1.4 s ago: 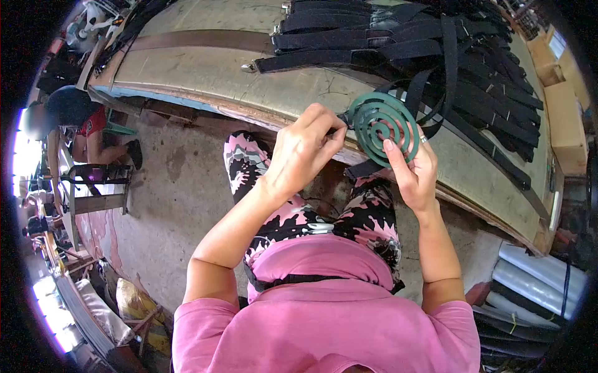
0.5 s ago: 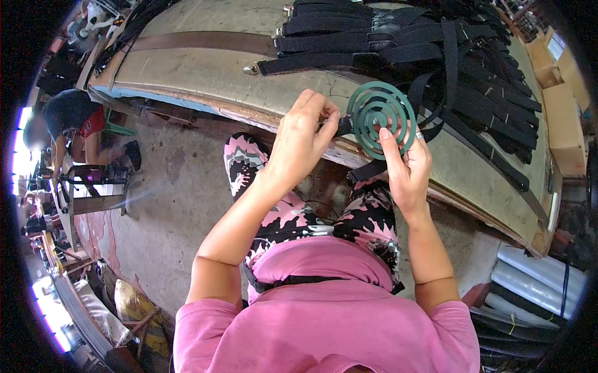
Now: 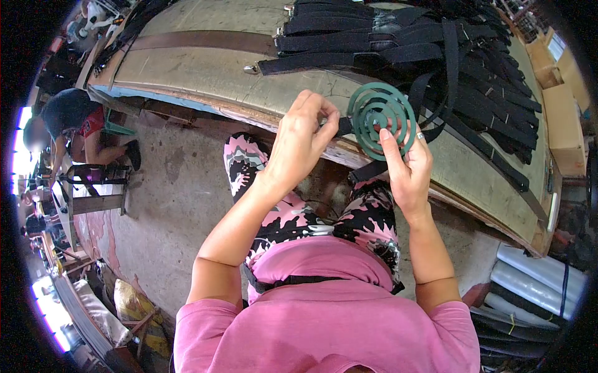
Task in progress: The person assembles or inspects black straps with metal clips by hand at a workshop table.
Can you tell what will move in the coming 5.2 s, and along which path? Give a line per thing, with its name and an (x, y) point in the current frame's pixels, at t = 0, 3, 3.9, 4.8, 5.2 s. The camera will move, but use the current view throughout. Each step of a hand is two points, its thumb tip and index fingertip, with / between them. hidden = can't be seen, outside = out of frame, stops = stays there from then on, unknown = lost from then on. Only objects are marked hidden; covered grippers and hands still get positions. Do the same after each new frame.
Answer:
green spiral mosquito coil: (381, 121) (517, 210) (509, 244) (434, 123) (299, 98)
black suspenders with metal clips: (368, 62) (368, 62) (365, 65) (361, 82) (354, 83)
right hand: (384, 134)/(383, 127) (514, 221)/(512, 211) (513, 251)/(512, 244) (426, 150)/(428, 138) (298, 116)/(296, 108)

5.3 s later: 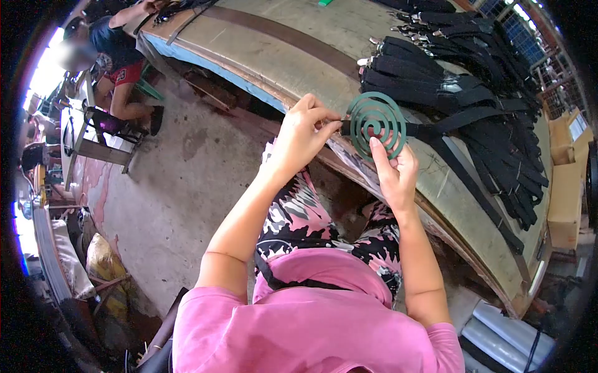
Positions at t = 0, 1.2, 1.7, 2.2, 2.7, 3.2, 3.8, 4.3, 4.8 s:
green spiral mosquito coil: (376, 128) (377, 126) (386, 124) (389, 120) (393, 117) (391, 118) (385, 129) (376, 127) (375, 128)
black suspenders with metal clips: (422, 131) (424, 131) (422, 131) (396, 133) (389, 132) (391, 132) (422, 130) stops
left hand: (337, 126)/(336, 115) (324, 121)/(325, 109) (342, 130)/(342, 122) (338, 124)/(337, 119) stops
right hand: (373, 143)/(373, 136) (375, 139)/(373, 134) (386, 136)/(382, 126) (392, 134)/(389, 124) (398, 131)/(396, 120) (394, 130)/(393, 121) (388, 144)/(386, 130) (377, 141)/(377, 135) (376, 145)/(376, 137)

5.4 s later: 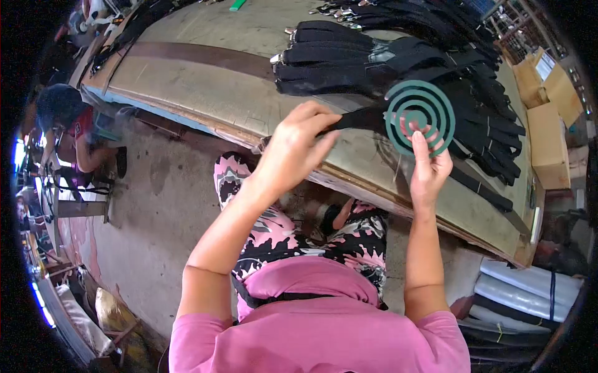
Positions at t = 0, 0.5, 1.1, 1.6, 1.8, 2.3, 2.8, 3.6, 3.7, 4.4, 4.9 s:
green spiral mosquito coil: (419, 118) (398, 120) (385, 123) (388, 123) (394, 124) (388, 133) (385, 134) (403, 131) (411, 130) (404, 143) (399, 148)
black suspenders with metal clips: (374, 118) (372, 118) (367, 119) (366, 119) (369, 119) (367, 118) (366, 119) (365, 118) (369, 119) (369, 137) (383, 138)
left hand: (335, 135)/(336, 117) (357, 108)/(347, 108) (349, 108)/(339, 110) (345, 115)/(336, 112) (348, 136)/(348, 121) (347, 131)/(347, 123) (348, 129)/(346, 123) (345, 123)/(346, 107) (346, 127)/(347, 111) (357, 162)/(353, 144) (356, 136)/(352, 133)
right hand: (416, 135)/(413, 128) (397, 136)/(395, 122) (384, 139)/(386, 127) (385, 139)/(387, 128) (391, 140)/(392, 131) (388, 148)/(388, 138) (384, 150)/(388, 145) (398, 146)/(398, 131) (410, 145)/(408, 132) (402, 156)/(398, 146) (395, 160)/(394, 150)

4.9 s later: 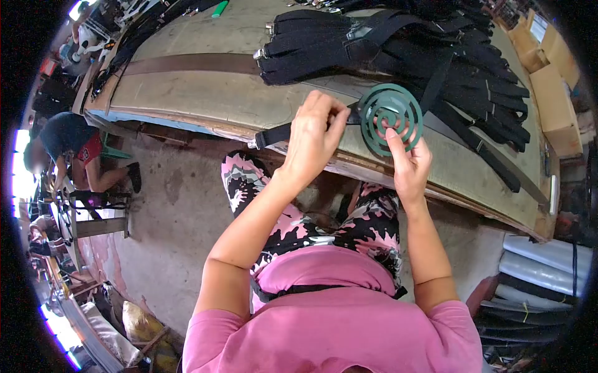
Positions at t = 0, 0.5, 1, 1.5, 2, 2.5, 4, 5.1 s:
green spiral mosquito coil: (391, 120) (380, 126) (384, 119) (376, 113) (372, 113) (382, 107) (294, 114) (297, 109)
black suspenders with metal clips: (372, 112) (364, 114) (362, 113) (361, 114) (358, 114) (364, 107) (350, 108) (347, 108)
left hand: (344, 114)/(339, 111) (333, 114)/(329, 113) (327, 104)/(323, 90) (335, 106)/(330, 104) (331, 105)/(329, 101) (264, 155)/(250, 135) (254, 106)/(247, 108) (243, 105)/(238, 105)
right hand: (389, 133)/(387, 123) (380, 139)/(380, 131) (385, 133)/(382, 121) (376, 125)/(375, 119) (373, 125)/(374, 119) (384, 117)/(379, 111) (295, 126)/(293, 114) (298, 123)/(299, 104)

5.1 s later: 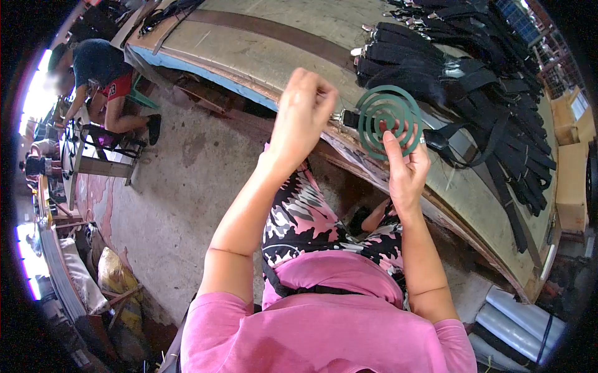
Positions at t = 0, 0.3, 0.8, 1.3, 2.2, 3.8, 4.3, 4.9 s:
green spiral mosquito coil: (389, 122) (389, 126) (386, 129) (385, 130) (446, 152) hidden (520, 265) (509, 279)
black suspenders with metal clips: (435, 139) (435, 139) (435, 140) (435, 140) (450, 150) hidden hidden (481, 7)
left hand: (338, 97)/(332, 95) (334, 138)/(326, 128) (337, 123)/(333, 119) (341, 119)/(333, 117) (357, 135)/(365, 118) unknown
right hand: (387, 135)/(391, 118) (390, 139)/(389, 129) (385, 143)/(385, 138) (384, 145)/(385, 141) (446, 170)/(446, 152) unknown

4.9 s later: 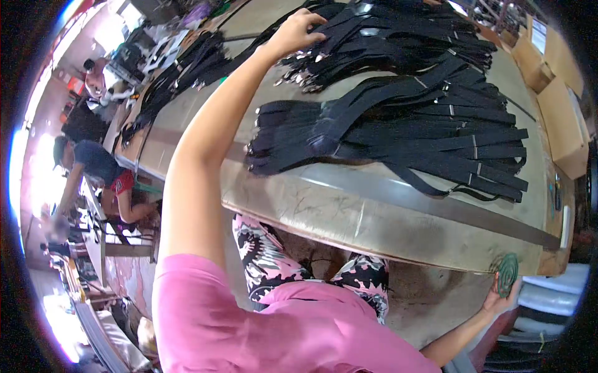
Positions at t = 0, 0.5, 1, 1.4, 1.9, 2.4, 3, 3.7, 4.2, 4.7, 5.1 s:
green spiral mosquito coil: (506, 275) (497, 270) (397, 162) (334, 153) (331, 154) (343, 161) (341, 163) (338, 164) (338, 164) (343, 165) (365, 155)
left hand: (323, 36)/(324, 21) (303, 167)/(296, 157) (313, 143)/(309, 138) (300, 146)/(300, 143) (299, 146)/(300, 143) (311, 165)/(302, 156) (314, 160)/(307, 156) (309, 162)/(306, 157) (306, 160)/(301, 157) (307, 160)/(300, 152) (313, 163)/(306, 155)
right hand: (516, 281)/(515, 269) (504, 279)/(502, 272) (396, 184)/(397, 171) (336, 167)/(336, 155) (333, 167)/(334, 157) (343, 172)/(343, 163) (342, 176)/(342, 165) (341, 176)/(343, 169) (341, 177)/(340, 167) (343, 177)/(344, 170) (361, 172)/(361, 159)

